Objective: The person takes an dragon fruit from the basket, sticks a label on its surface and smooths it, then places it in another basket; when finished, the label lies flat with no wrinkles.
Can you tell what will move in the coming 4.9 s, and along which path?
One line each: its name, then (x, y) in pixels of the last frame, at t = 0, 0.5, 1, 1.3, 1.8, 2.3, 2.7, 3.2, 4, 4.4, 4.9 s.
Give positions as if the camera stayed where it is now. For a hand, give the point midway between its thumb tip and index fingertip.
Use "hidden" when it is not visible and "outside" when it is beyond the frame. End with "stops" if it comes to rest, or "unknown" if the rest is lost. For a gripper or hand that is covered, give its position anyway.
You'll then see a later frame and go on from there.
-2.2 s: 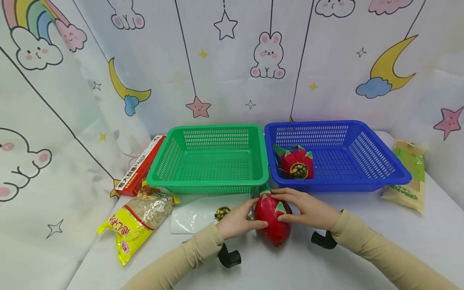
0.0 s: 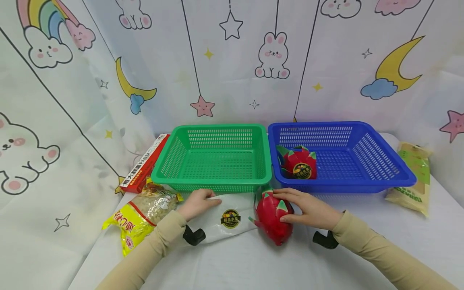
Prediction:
round black and gold label: (231, 218) (226, 219) (230, 214) (239, 205) (246, 200) (248, 199) (252, 202) (251, 204) (249, 202) (252, 205) (254, 201)
glossy white label backing sheet: (220, 217) (216, 220) (218, 215) (225, 208) (231, 206) (233, 205) (236, 208) (236, 209) (229, 201) (226, 203) (222, 215)
left hand: (219, 204) (214, 205) (213, 200) (218, 197) (226, 197) (229, 198) (232, 200) (232, 198) (225, 193) (222, 194) (220, 204)
right hand: (278, 208) (278, 208) (275, 201) (270, 194) (257, 199) (251, 195) (252, 197) (256, 201) (257, 207) (260, 206) (262, 199)

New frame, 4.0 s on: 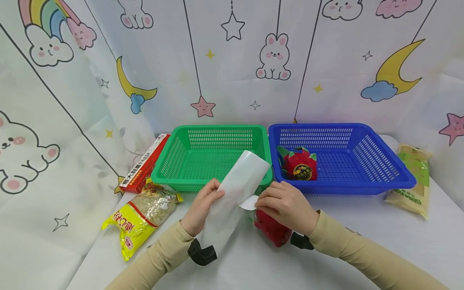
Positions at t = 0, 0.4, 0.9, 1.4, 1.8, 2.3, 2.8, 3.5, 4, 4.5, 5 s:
red dragon fruit: (273, 225) (273, 225) (273, 225) (273, 225) (273, 225) (273, 225) (273, 225) (273, 225) (277, 217) stops
round black and gold label: (249, 203) (253, 206) (255, 202) (260, 195) (263, 193) (264, 193) (265, 193) (269, 195) (273, 213) (280, 228) (280, 231)
glossy white label backing sheet: (231, 201) (228, 204) (223, 216) (216, 227) (212, 224) (213, 222) (218, 216) (220, 214) (203, 217) stops
left hand: (225, 194) (222, 195) (220, 204) (211, 210) (207, 209) (206, 208) (208, 205) (220, 205) (272, 220) (277, 224) (281, 224)
right hand: (258, 208) (260, 206) (263, 200) (271, 195) (275, 193) (275, 193) (277, 193) (280, 196) (282, 210) (285, 222) (285, 226)

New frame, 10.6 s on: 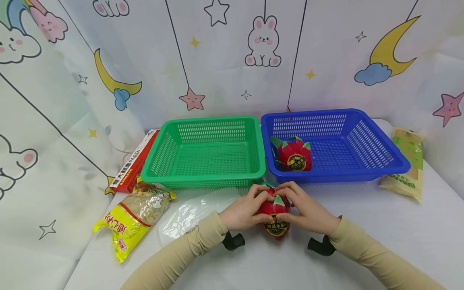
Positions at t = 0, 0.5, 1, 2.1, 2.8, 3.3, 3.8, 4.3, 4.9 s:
red dragon fruit: (275, 213) (275, 212) (275, 212) (279, 214) (287, 222) (310, 220) (327, 187) (336, 168) (335, 150)
round black and gold label: (276, 226) (276, 225) (276, 225) (287, 229) (304, 241) (335, 246) (342, 217) (348, 196) (347, 171)
left hand: (275, 211) (275, 218) (274, 216) (276, 213) (269, 210) (262, 191) (282, 182) (286, 180) (285, 178)
right hand: (276, 207) (279, 208) (280, 214) (274, 201) (282, 215) (308, 215) (331, 182) (342, 160) (340, 139)

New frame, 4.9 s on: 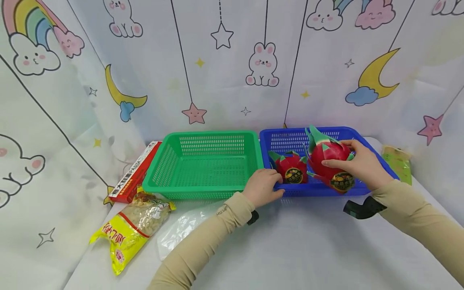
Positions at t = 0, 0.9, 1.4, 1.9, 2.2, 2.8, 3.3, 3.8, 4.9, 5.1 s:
round black and gold label: (342, 182) (335, 166) (335, 166) (335, 169) (334, 171) (334, 173) stops
right hand: (335, 151) (328, 144) (329, 145) (330, 151) (329, 155) (328, 160) (328, 161) (328, 161) (328, 156) (329, 156)

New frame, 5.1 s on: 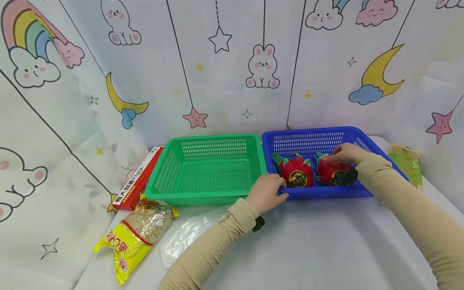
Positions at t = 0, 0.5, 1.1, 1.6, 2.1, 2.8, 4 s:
left hand: (288, 192) (288, 192) (286, 191) (274, 183) (259, 187) (251, 202) (248, 213)
right hand: (333, 157) (333, 156) (334, 158) (327, 158) (311, 167) (294, 184) (286, 205)

